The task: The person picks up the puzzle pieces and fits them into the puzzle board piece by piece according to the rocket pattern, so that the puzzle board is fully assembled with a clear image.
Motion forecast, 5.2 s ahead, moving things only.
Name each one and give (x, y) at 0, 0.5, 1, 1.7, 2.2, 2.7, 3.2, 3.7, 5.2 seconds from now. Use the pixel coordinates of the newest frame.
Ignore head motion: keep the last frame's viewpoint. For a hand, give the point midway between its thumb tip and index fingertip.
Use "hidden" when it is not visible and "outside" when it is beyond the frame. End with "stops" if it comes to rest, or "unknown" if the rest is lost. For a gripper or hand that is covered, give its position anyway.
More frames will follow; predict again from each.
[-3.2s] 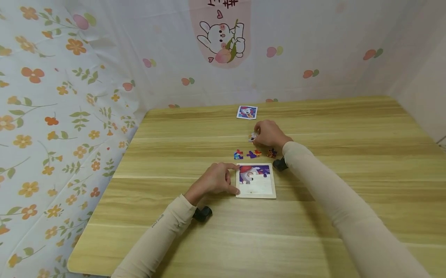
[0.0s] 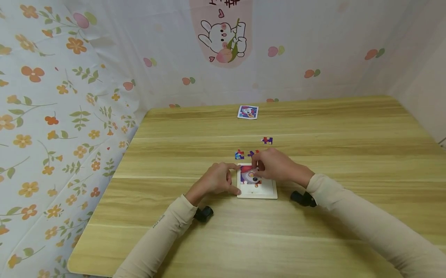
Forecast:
purple and red puzzle piece: (267, 141) (267, 141) (267, 141) (268, 140) (267, 139) (268, 141) (272, 145) (271, 155) (266, 177)
right hand: (257, 174) (258, 178) (264, 168) (273, 141) (274, 140) (277, 138) (280, 142) (279, 153) (271, 174)

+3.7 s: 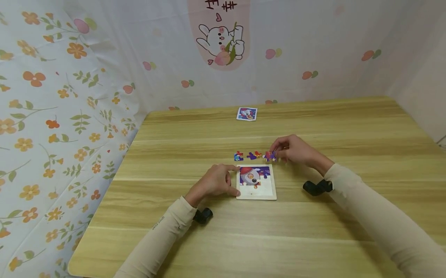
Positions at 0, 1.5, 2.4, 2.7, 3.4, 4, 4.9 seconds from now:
purple and red puzzle piece: (270, 156) (264, 178) stops
right hand: (277, 154) (269, 175) (271, 176) (270, 175) (271, 182) (271, 185) (269, 179)

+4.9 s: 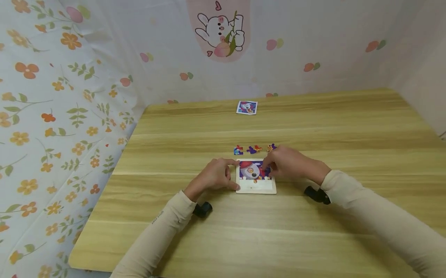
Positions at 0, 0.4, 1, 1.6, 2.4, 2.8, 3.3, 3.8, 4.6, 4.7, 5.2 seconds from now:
blue and red corner puzzle piece: (238, 150) (238, 150) (238, 151) (238, 151) (243, 154) (249, 163) (248, 175) (246, 182) stops
right hand: (269, 174) (260, 169) (245, 152) (245, 150) (249, 153) (252, 162) (253, 172) (252, 179) stops

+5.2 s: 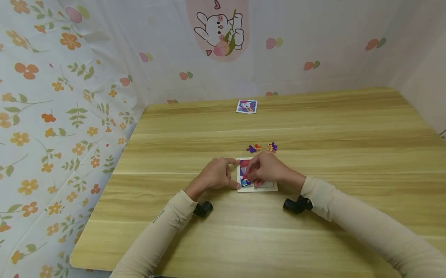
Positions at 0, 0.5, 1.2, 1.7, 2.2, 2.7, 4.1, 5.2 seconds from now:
right hand: (249, 179) (249, 184) (249, 186) (249, 184) (251, 186) (257, 163) (262, 150) (266, 151)

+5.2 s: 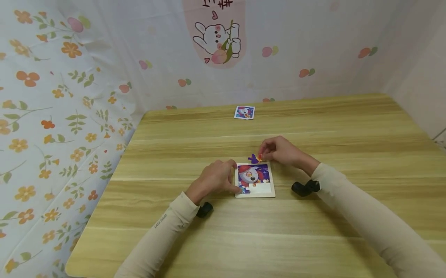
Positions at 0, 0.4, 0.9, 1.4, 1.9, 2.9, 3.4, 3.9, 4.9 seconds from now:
purple and orange puzzle piece: (255, 158) (258, 177) (256, 185) stops
right hand: (264, 156) (264, 172) (262, 180) (261, 183) (260, 183) (260, 183) (268, 165) (275, 154) (279, 153)

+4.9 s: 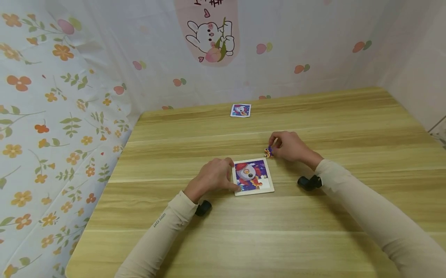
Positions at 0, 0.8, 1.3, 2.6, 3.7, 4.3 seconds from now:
purple corner puzzle piece with yellow flame: (268, 152) (269, 153) (264, 165) (261, 182) stops
right hand: (275, 150) (276, 150) (270, 159) (270, 176) (270, 177) (265, 179)

